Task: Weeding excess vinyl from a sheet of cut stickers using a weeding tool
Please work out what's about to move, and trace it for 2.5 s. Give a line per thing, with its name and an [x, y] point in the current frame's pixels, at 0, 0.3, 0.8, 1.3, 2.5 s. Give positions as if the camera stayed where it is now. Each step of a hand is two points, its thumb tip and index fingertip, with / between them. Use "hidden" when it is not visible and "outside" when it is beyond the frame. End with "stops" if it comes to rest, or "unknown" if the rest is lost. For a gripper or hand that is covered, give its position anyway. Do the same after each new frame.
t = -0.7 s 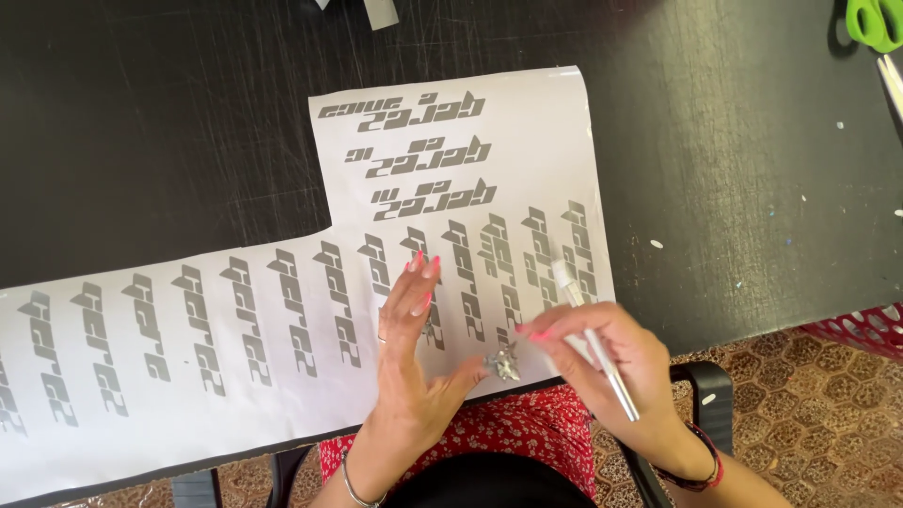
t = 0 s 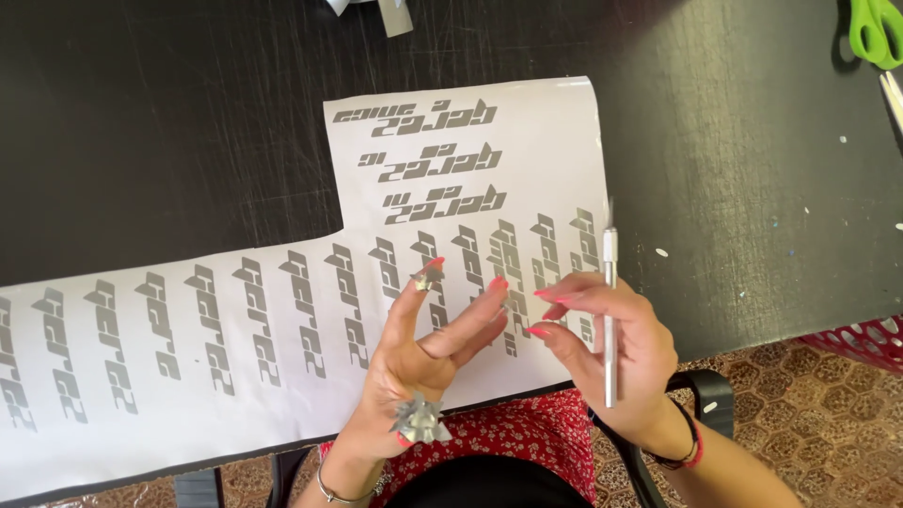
silver craft knife: [610, 308] [599, 350] [567, 347] [559, 325] [584, 375]
large clump of silver vinyl scraps: [419, 419] [430, 425] [485, 448] [477, 415] [442, 319]
small wad of silver vinyl scraps: [426, 277] [446, 288] [504, 317] [501, 314] [520, 351]
left hand: [423, 418]/[432, 271] [435, 426]/[444, 282] [489, 428]/[494, 312] [471, 421]/[500, 315] [440, 324]/[483, 301]
right hand: [534, 338]/[565, 304] [548, 341]/[546, 344] [517, 340]/[527, 340] [515, 329]/[527, 331] [553, 388]/[570, 403]

